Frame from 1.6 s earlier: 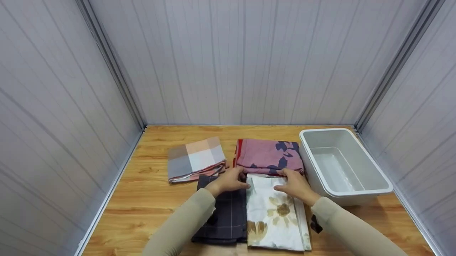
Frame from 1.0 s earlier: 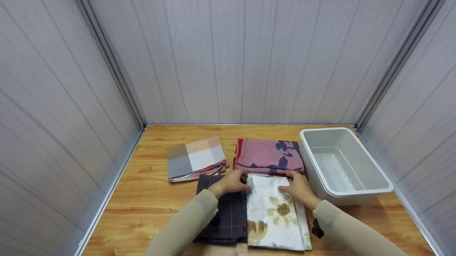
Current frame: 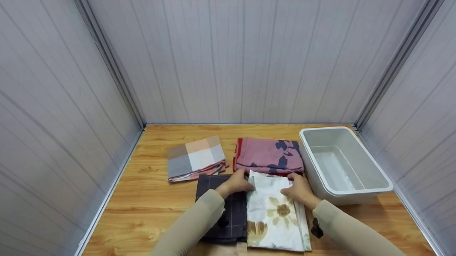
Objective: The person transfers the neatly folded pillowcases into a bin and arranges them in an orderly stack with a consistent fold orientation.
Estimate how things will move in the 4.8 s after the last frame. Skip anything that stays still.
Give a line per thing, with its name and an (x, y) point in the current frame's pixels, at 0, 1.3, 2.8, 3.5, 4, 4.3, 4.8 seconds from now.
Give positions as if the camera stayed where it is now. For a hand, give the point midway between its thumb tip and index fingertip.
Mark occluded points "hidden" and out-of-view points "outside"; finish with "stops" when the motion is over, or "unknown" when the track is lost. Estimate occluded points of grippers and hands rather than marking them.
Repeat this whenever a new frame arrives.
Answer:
white floral pillowcase: (276, 210) (275, 208) (272, 190) (270, 185) (269, 178) (269, 175) (266, 171)
left hand: (250, 182) (257, 179) (250, 173) (248, 166) (248, 160) (249, 157) (249, 151)
right hand: (282, 183) (281, 178) (280, 168) (280, 160) (281, 153) stops

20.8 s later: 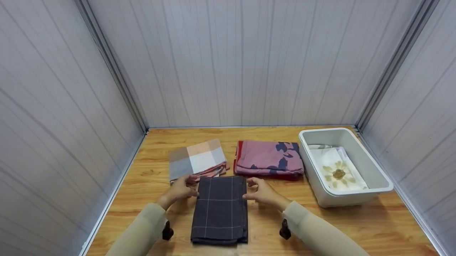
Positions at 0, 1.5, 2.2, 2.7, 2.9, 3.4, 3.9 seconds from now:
left hand: (196, 186) (210, 182) (210, 184) (208, 183) (208, 183) (204, 188) (202, 193)
right hand: (243, 188) (239, 191) (239, 187) (237, 196) (235, 197) (233, 198) (232, 202)

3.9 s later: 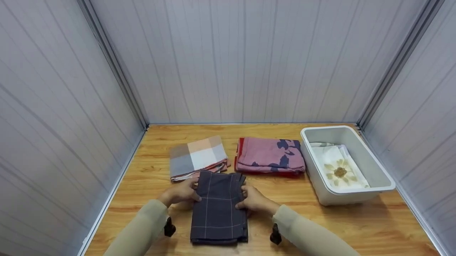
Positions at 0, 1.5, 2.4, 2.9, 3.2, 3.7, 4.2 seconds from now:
dark navy grid-patterned pillowcase: (219, 206) (239, 176) (249, 169) (257, 167) (261, 165) (267, 161) (272, 156)
left hand: (203, 189) (219, 164) (227, 159) (233, 157) (238, 154) (245, 148) (249, 149)
right hand: (233, 199) (253, 172) (263, 166) (272, 163) (275, 161) (280, 156) (286, 151)

